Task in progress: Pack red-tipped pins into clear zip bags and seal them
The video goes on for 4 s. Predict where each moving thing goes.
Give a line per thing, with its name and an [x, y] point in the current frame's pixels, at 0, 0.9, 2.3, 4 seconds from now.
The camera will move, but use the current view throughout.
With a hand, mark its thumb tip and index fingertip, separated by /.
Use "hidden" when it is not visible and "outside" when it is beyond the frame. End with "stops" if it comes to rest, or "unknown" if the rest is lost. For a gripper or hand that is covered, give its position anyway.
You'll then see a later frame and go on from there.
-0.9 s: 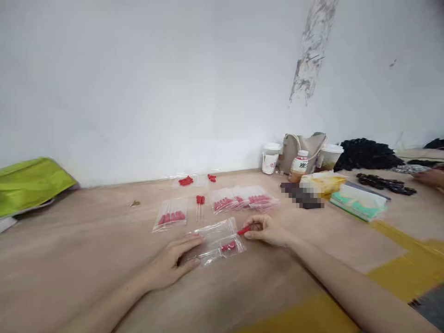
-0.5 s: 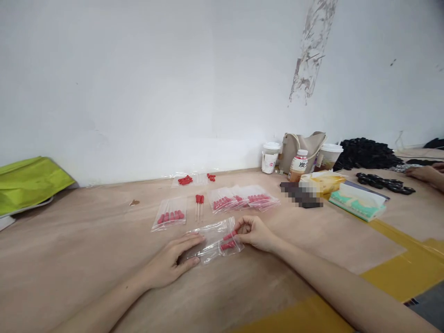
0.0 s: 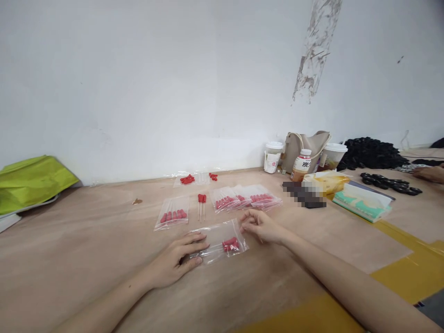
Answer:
red-tipped pin: [205, 203] hidden [235, 229] hidden
left hand: [200, 260]/[211, 245] [201, 261]/[211, 245] [200, 260]/[209, 236] [201, 262]/[211, 244]

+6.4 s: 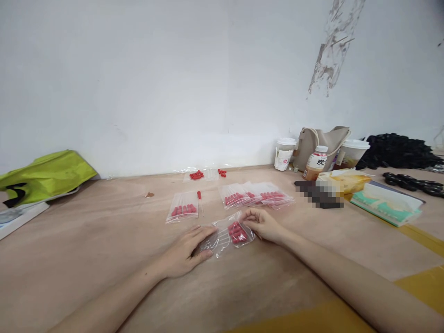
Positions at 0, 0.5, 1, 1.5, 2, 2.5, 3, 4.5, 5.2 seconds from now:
clear zip bag of red-tipped pins: [227, 236] [228, 237] [227, 238] [229, 237] [228, 236] [229, 237] [229, 237] [228, 235] [237, 226]
red-tipped pin: [200, 201] [200, 201] [231, 203] [267, 206] [259, 211] [248, 220] [238, 224] hidden hidden
left hand: [212, 251]/[219, 229] [211, 252]/[220, 234] [211, 253]/[220, 236] [209, 252]/[219, 236] [210, 253]/[220, 236] [210, 253]/[219, 232] [210, 253]/[219, 232] [210, 252]/[219, 232] [205, 243]/[213, 228]
right hand: [242, 223]/[243, 221] [226, 204]/[226, 203] unknown

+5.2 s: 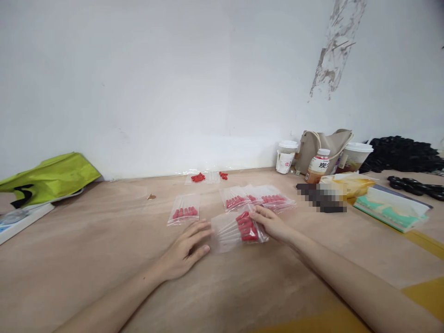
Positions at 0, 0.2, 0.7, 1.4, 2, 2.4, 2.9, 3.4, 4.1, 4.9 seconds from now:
clear zip bag of red-tipped pins: [238, 229] [258, 193] [266, 196] stops
clear zip bag of red-tipped pins: [185, 209] [187, 208] [199, 208] [210, 205] [211, 206] [210, 206] [210, 202] [209, 203] [204, 207] [181, 213]
left hand: [206, 247]/[215, 231] [188, 224]/[190, 209] [199, 223]/[205, 211] [199, 220]/[205, 215] [202, 218]/[204, 219] [199, 216]/[202, 219] [215, 214]/[218, 214] [208, 215]/[209, 217] [194, 218]/[190, 222] [187, 222]/[190, 208]
right hand: [250, 213]/[249, 217] [270, 193]/[270, 193] [270, 202]/[278, 206] [226, 212]/[229, 216] [227, 212]/[231, 217] [225, 212]/[228, 217] [218, 213]/[223, 216] [220, 213]/[222, 216] [221, 213]/[221, 216] [236, 205]/[236, 207]

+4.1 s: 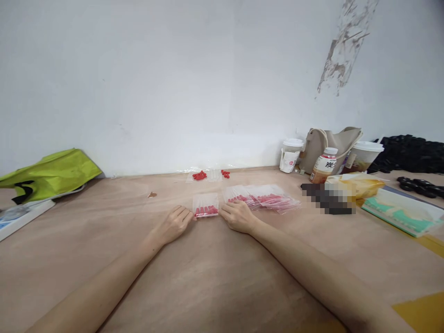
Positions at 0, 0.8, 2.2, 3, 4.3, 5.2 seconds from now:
clear zip bag of red-tipped pins: [205, 206] [181, 212] [146, 218] stops
clear zip bag of red-tipped pins: [235, 195] [233, 199] [217, 204] [217, 204] [214, 201] [212, 203]
left hand: [195, 217]/[191, 221] [188, 220]/[191, 207] [204, 215]/[210, 212] [203, 214]/[205, 215] [204, 213]/[203, 216] [201, 214]/[201, 215]
right hand: [223, 212]/[223, 215] [238, 204]/[238, 206] [229, 212]/[231, 216] [233, 209]/[237, 214] [213, 210]/[215, 211] [227, 205]/[230, 207]

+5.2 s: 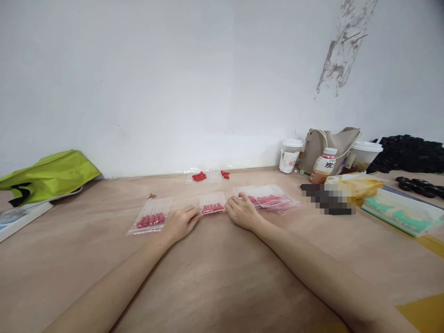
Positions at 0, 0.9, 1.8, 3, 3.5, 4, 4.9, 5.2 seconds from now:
clear zip bag of red-tipped pins: [212, 204] hidden [157, 214] stops
clear zip bag of red-tipped pins: [248, 195] [251, 199] [216, 205] [218, 206] [218, 206] stops
right hand: [227, 207]/[230, 209] [266, 205]/[264, 201] [219, 216]/[219, 216] [234, 212]/[239, 215] [234, 211]/[240, 215] [228, 215]/[230, 215] [214, 214]/[216, 216] [216, 212]/[217, 213]

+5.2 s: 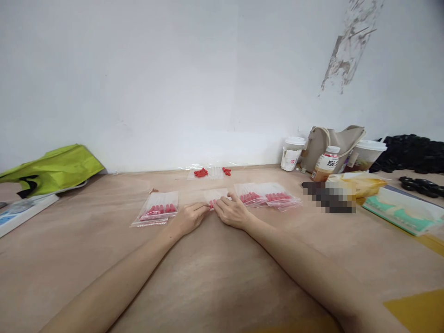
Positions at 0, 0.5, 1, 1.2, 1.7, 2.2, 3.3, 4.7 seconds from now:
clear zip bag of red-tipped pins: [216, 200] [216, 199] [219, 199] [211, 207] [162, 200] [162, 204] stops
clear zip bag of red-tipped pins: [249, 194] [249, 194] [249, 194] [249, 194] [248, 195] [235, 201] [220, 202] [218, 199]
left hand: [207, 211]/[212, 210] [205, 211]/[210, 210] [206, 203]/[207, 197] [211, 202]/[212, 199] [166, 204]/[165, 195] [170, 201]/[162, 195] [210, 215]/[210, 216] [209, 213]/[213, 211]
right hand: [217, 207]/[218, 208] [228, 203]/[228, 204] [237, 202]/[239, 205] [229, 212]/[232, 214] [255, 207]/[254, 200] [243, 200]/[237, 201] [233, 214]/[230, 212] [215, 209]/[217, 212]

